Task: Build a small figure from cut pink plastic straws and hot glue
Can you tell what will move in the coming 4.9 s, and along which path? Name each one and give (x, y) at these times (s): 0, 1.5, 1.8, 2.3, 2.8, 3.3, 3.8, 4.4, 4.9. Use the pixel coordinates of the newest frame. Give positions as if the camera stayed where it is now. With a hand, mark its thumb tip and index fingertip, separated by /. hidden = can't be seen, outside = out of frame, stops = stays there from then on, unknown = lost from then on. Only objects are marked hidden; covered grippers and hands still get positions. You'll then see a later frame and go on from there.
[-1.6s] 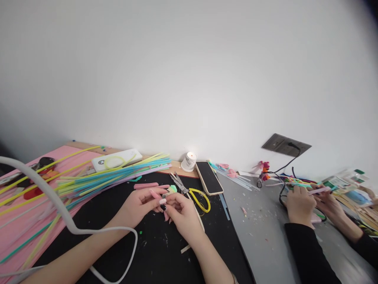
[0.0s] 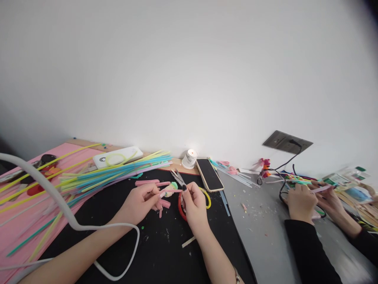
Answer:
short pink plastic straw piece: (171, 191) (167, 196) (168, 197) (168, 198) (167, 197) (168, 196) stops
left hand: (164, 194)/(157, 202) (161, 194)/(159, 205) (163, 198)/(160, 210) (162, 199)/(159, 211) (165, 201)/(168, 192) (160, 194)/(166, 193) (160, 193)/(164, 193) (162, 195)/(166, 199) (164, 198)/(169, 201)
right hand: (184, 188)/(187, 198) (175, 192)/(174, 192) (176, 191)/(173, 194) (176, 191)/(172, 195) (176, 190)/(176, 196) (175, 190)/(176, 198) (177, 189)/(179, 196) stops

